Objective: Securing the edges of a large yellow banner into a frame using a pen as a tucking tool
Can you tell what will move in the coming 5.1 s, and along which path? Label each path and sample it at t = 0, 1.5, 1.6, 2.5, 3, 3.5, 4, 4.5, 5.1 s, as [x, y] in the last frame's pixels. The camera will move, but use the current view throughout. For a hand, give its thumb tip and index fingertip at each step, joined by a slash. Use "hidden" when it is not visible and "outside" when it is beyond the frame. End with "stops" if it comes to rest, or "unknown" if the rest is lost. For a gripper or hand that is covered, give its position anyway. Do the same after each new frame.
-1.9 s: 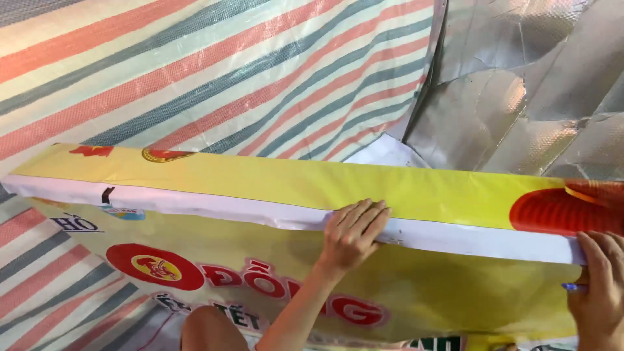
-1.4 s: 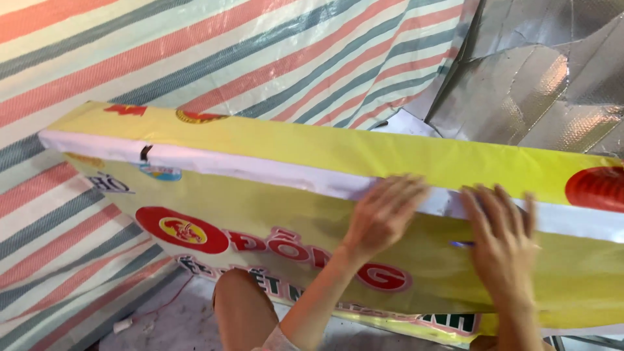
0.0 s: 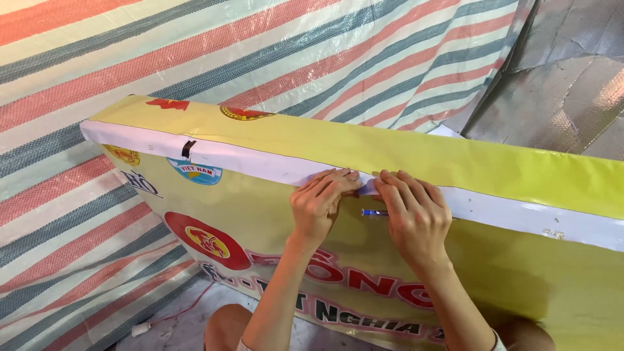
blue and clear pen: [373, 213] [369, 239] [370, 238] [384, 238] [374, 239] [370, 218] [371, 179] [365, 172] [362, 168]
large yellow banner on a frame: [351, 224] [356, 224] [359, 225] [378, 243] [361, 241] [351, 237] [337, 226] [335, 218] [334, 212]
left hand: [348, 179]/[360, 184] [367, 181]/[362, 184] [367, 180]/[363, 182] [371, 191]/[378, 192] [359, 183]/[365, 190] [337, 216]/[346, 208] [363, 208]/[349, 218] [364, 185]/[371, 200] [359, 182]/[373, 195]
right hand: [377, 185]/[379, 185] [385, 214]/[380, 198] [387, 211]/[381, 195] [387, 209]/[389, 201] [389, 212]/[379, 206] [386, 203]/[371, 193] [365, 186]/[360, 190] [352, 175]/[356, 178] [364, 168]/[363, 168]

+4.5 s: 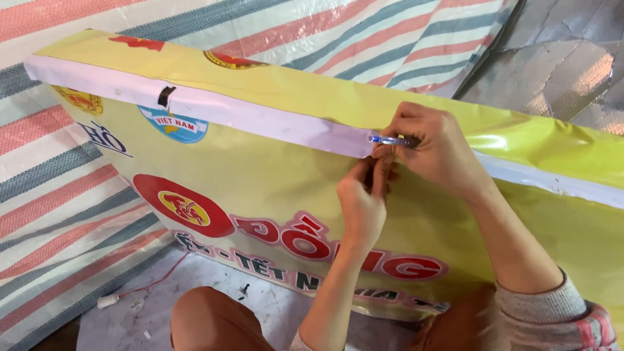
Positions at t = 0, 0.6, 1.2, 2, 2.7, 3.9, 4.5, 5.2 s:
blue and clear pen: [392, 141] [384, 138] [382, 162] [375, 187] [375, 144] [359, 192] [387, 169] [380, 156]
large yellow banner on a frame: [351, 195] [348, 187] [352, 200] [329, 201] [323, 181] [319, 181] [326, 184] [322, 178]
left hand: [387, 157]/[392, 175] [381, 154]/[395, 169] [387, 167]/[397, 174] [356, 207]/[352, 176] [357, 181]/[357, 151] [367, 199]/[361, 157] [365, 188]/[360, 156] [349, 178]/[353, 144]
right hand: [376, 144]/[380, 148] [386, 137]/[386, 138] [379, 168]/[374, 150] [380, 148]/[382, 155] [352, 139]/[367, 147] [377, 141]/[377, 147] [374, 142]/[382, 143] [367, 144]/[377, 141]

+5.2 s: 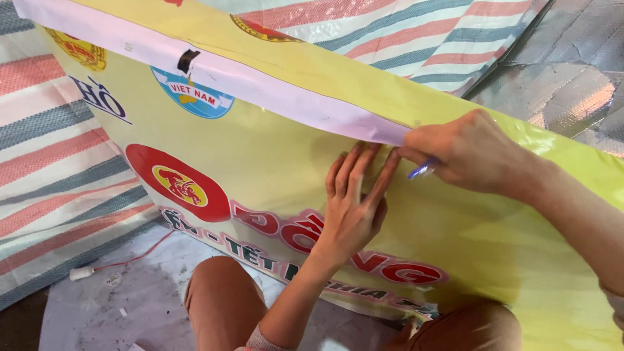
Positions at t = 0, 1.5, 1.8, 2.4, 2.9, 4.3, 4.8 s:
blue and clear pen: [422, 170] [436, 157] [414, 186] [404, 194] [436, 140] [417, 128] [471, 208]
large yellow banner on a frame: [351, 185] [346, 175] [352, 185] [357, 187] [358, 184] [392, 188] [430, 202]
left hand: [379, 189]/[394, 153] [392, 185]/[394, 159] [391, 200]/[387, 168] [393, 197]/[393, 166] [389, 189]/[396, 163] [412, 150]/[411, 151] [420, 166]/[426, 158]
right hand: [409, 154]/[422, 153] [405, 152]/[415, 156] [395, 165]/[429, 145] [401, 152]/[407, 159] [405, 149]/[399, 160] [405, 135]/[415, 135] [492, 164]/[504, 148]

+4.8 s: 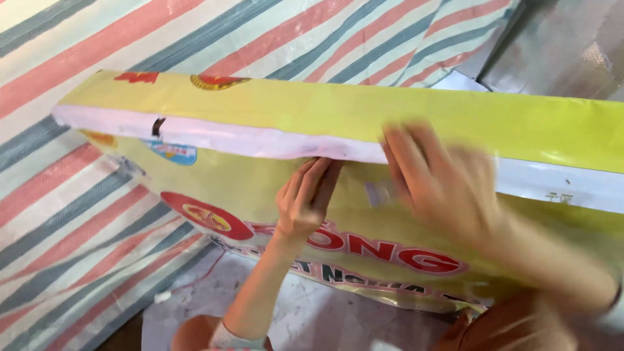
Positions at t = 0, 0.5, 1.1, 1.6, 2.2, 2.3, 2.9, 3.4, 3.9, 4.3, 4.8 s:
blue and clear pen: [378, 193] [382, 238] [388, 243] [383, 241] [377, 235] [378, 237] [375, 234] [379, 236] [372, 230] [366, 227] [363, 229]
large yellow banner on a frame: [341, 195] [360, 215] [381, 222] [363, 211] [364, 217] [365, 217] [356, 211] [362, 204] [359, 199] [350, 196] [345, 196]
left hand: [333, 164]/[329, 158] [356, 179]/[356, 170] [365, 177]/[357, 181] [338, 181]/[346, 170] [351, 177]/[347, 174] [349, 178]/[350, 170] [339, 177]/[350, 167] [351, 163]/[348, 158] [346, 156]/[341, 158] [335, 167]/[347, 155] [345, 179]/[362, 183]
right hand: [393, 148]/[391, 132] [415, 203]/[377, 176] [416, 213]/[370, 188] [402, 231]/[371, 187] [397, 226]/[373, 187] [395, 226]/[371, 185] [394, 215]/[371, 182] [399, 208]/[373, 181] [392, 201]/[364, 174] [385, 197]/[362, 173] [378, 206]/[365, 187]

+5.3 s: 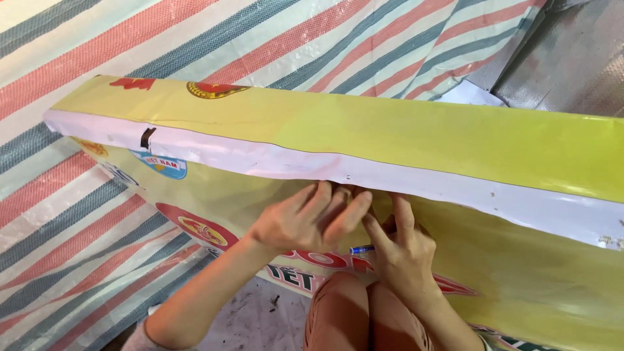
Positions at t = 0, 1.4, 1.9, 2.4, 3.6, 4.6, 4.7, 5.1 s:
blue and clear pen: [362, 250] [358, 249] [355, 245] [409, 285] [363, 227] [363, 228] [354, 222] [370, 235]
large yellow banner on a frame: [346, 219] [349, 224] [338, 212] [322, 197] [321, 200] [323, 203] [323, 204] [327, 210]
left hand: [341, 187]/[360, 188] [335, 192]/[329, 185] [331, 182]/[333, 177] [321, 173]/[328, 158] [322, 195]/[317, 169] [320, 190]/[317, 164] [319, 191]/[316, 165] [327, 192]/[323, 168]
right hand: [380, 228]/[366, 207] [381, 226]/[353, 199] [376, 214]/[349, 193] [381, 224]/[376, 202] [355, 227]/[360, 231] [350, 214]/[354, 227] [337, 230]/[343, 220] [355, 223]/[361, 233]

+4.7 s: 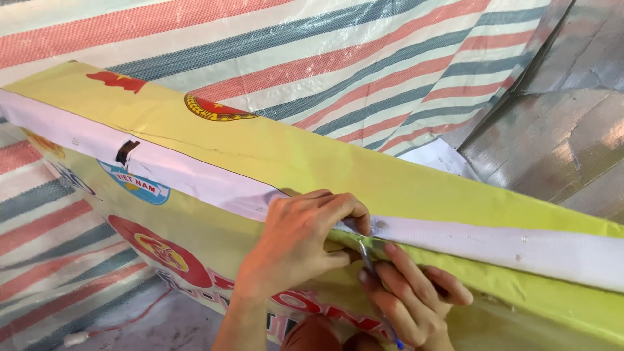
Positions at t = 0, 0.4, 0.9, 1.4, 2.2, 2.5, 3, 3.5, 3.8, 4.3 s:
blue and clear pen: [380, 292] [396, 310] [398, 301] [404, 315] [399, 303] [406, 318] [408, 319] [419, 324] [425, 332] [416, 324]
large yellow banner on a frame: [351, 268] [354, 275] [361, 276] [363, 276] [362, 277] [367, 279] [370, 281] [388, 300] [378, 292] [374, 283]
left hand: [350, 253]/[358, 226] [361, 255]/[366, 231] [367, 258]/[374, 232] [368, 255]/[375, 235] [371, 259]/[380, 235] [371, 259]/[380, 237] [372, 257]/[379, 235] [380, 267]/[391, 240] [383, 263]/[391, 238] [377, 261]/[385, 239]
right hand: [361, 300]/[366, 286] [379, 292]/[385, 306] [387, 278]/[381, 288] [392, 282]/[397, 308] [391, 269]/[390, 297] [393, 288]/[401, 313] [398, 277]/[407, 316] [407, 285]/[406, 308] [405, 285]/[406, 313] [403, 280]/[405, 318]

